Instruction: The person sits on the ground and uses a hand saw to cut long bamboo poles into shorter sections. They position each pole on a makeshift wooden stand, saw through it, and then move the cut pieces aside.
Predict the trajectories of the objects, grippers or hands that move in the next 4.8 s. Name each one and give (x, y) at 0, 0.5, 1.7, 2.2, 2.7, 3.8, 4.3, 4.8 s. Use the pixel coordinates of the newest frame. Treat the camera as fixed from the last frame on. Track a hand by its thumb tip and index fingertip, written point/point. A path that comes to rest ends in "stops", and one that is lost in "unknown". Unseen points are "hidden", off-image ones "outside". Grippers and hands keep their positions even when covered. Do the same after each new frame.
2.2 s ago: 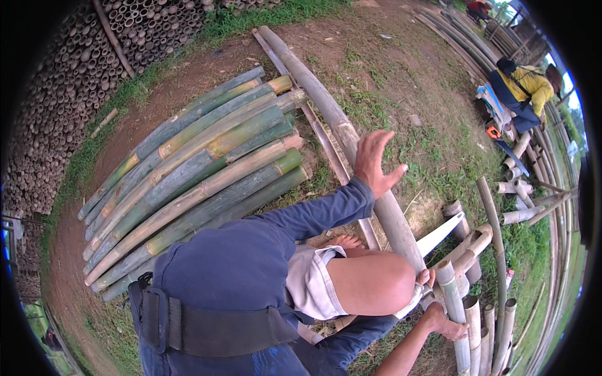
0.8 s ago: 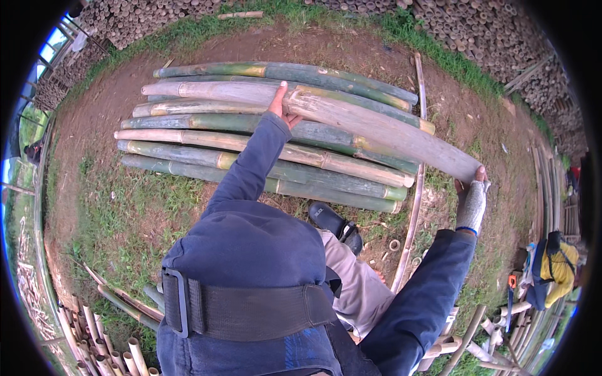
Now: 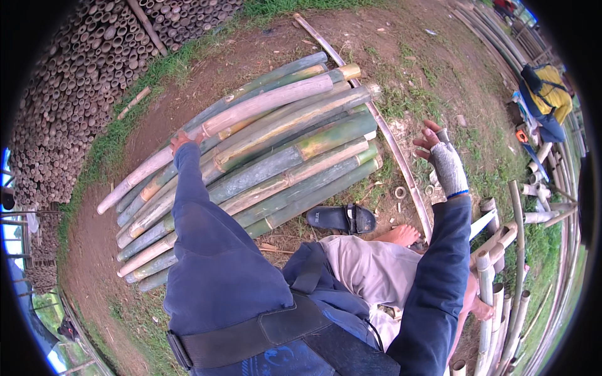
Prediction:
short pale bamboo section: (212, 127) (498, 183) stops
long gray-green bamboo pole: (486, 315) (486, 315) (486, 315) (519, 340) (527, 302) (506, 347) (499, 333) (476, 275)
left hand: (206, 134)/(186, 134) (240, 125)/(222, 117) (462, 249)/(484, 242) (463, 271)/(479, 266) (447, 169)/(472, 169) (465, 205)/(485, 202) (445, 142)/(461, 141) (426, 118)/(438, 117)
right hand: (429, 131)/(424, 123) (427, 158)/(427, 151) (428, 312)/(430, 307) (452, 308)/(451, 302) (483, 335)/(482, 317) (473, 322)/(476, 308) (492, 307)/(485, 303) (483, 279)/(482, 273)

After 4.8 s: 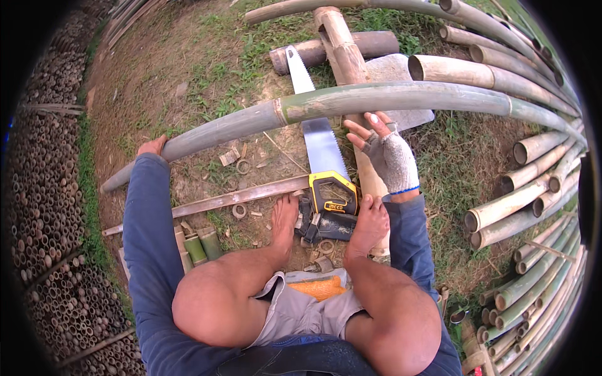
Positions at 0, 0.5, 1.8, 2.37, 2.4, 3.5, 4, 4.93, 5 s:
long gray-green bamboo pole: (386, 96) (342, 102) (367, 97) stops
split bamboo measuring strip: (202, 205) (202, 205) (206, 190) (189, 168) (184, 163) (224, 126) (236, 124) (200, 133) (201, 132)
hand saw with yellow-black handle: (323, 155) (323, 155) (323, 155) (323, 155) (323, 155) (323, 155) (323, 155) (337, 148) (344, 151)
left hand: (165, 163)/(165, 142) (299, 145)/(301, 93) (176, 188)/(191, 191) (171, 159)/(184, 163) (173, 153)/(188, 155) (217, 139)/(197, 126) (242, 134)/(228, 116) (255, 127)/(240, 110) (255, 126)/(240, 109)
right hand: (376, 118)/(370, 112) (406, 123)/(390, 114) (385, 142)/(392, 119) (324, 176)/(299, 143) (327, 169)/(299, 138) (298, 119)/(292, 96) (316, 188)/(309, 168) (364, 188)/(357, 183) (386, 191)/(371, 186)

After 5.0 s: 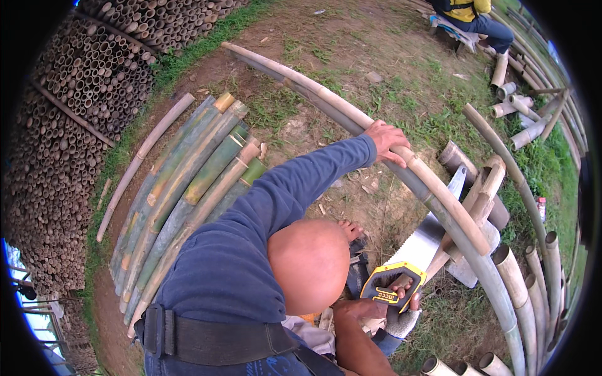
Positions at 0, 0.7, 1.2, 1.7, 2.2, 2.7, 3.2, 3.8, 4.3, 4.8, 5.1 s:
long gray-green bamboo pole: (442, 216) (442, 216) (442, 216) (442, 216) (442, 216) (442, 216) (442, 216) (472, 249) (463, 234) stops
split bamboo measuring strip: (371, 124) (380, 125) (380, 126) (379, 129) (380, 130) (373, 129) (376, 129) (376, 104) stops
hand saw with yellow-black handle: (419, 246) (411, 347) (449, 324) (453, 301) (456, 299) (453, 302) (463, 290) (470, 345) (504, 361) outside (462, 319)
left hand: (404, 170)/(406, 148) (405, 163)/(407, 144) (399, 158)/(402, 137) (397, 158)/(401, 138) (396, 157)/(400, 139) (396, 158)/(400, 138) (397, 157)/(401, 138) (436, 229)/(462, 211) (419, 201)/(441, 186) (420, 208)/(440, 188) (433, 208)/(444, 184)
right hand: (419, 296)/(413, 284) outside (411, 362)/(422, 356) (419, 327)/(437, 324) (418, 329)/(440, 326) (419, 327)/(440, 324) (429, 320)/(447, 319) outside/(432, 375) outside unknown

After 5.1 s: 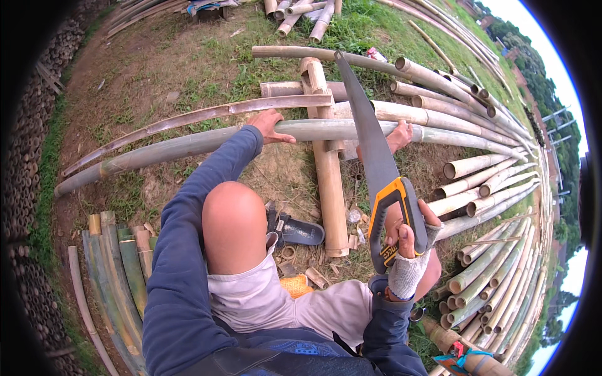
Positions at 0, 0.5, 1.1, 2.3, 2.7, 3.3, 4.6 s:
split bamboo measuring strip: (188, 118) (198, 117) (173, 127) hidden hidden hidden hidden
hand saw with yellow-black handle: (379, 169) (353, 170) (352, 171) (338, 162) (346, 218) (345, 224) (340, 181)
left hand: (290, 137)/(281, 115) (261, 116)/(257, 103) (230, 120)/(223, 106) (309, 143)/(315, 117) (301, 141)/(303, 118) stops
right hand: (405, 225)/(427, 202) (361, 215)/(380, 198) (350, 218)/(372, 198) (339, 204)/(352, 177) (348, 274)/(369, 250) (339, 266)/(357, 243) (345, 226)/(356, 207)

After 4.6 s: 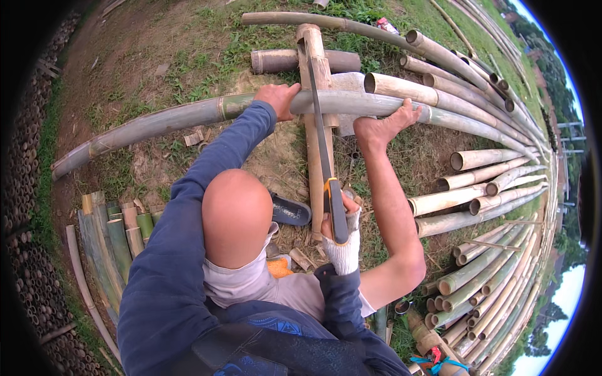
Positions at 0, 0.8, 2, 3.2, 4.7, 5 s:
hand saw with yellow-black handle: (325, 164) (319, 121) (322, 141) (321, 168) (319, 131) (322, 199)
right hand: (327, 215)/(340, 195) (319, 178)/(330, 156) (322, 197)/(335, 176) (316, 214)/(330, 194) (315, 175)/(327, 155) (316, 245)/(332, 227)

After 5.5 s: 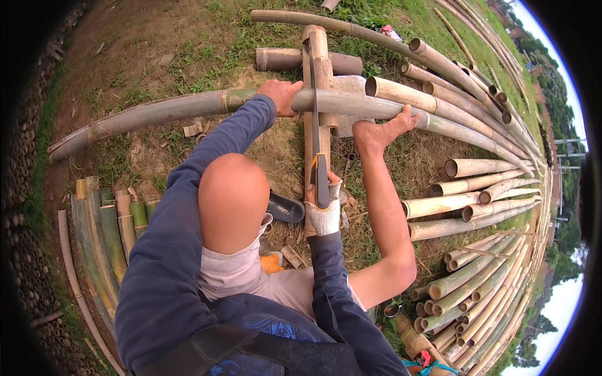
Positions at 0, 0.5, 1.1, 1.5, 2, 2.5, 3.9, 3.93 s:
hand saw with yellow-black handle: (317, 146) (318, 115) (317, 122) (316, 150) (316, 124) (320, 167) (313, 139) (314, 139)
left hand: (292, 111)/(298, 87) (294, 112)/(298, 89) (293, 111)/(297, 89) (292, 111)/(296, 89) (295, 117)/(300, 92) (300, 118)/(305, 93) stops
right hand: (314, 191)/(325, 174) (315, 166)/(325, 149) (313, 173)/(323, 156) (313, 187)/(324, 169) (309, 162)/(322, 145) (317, 214)/(330, 197) (303, 170)/(313, 165) (302, 172)/(312, 167)

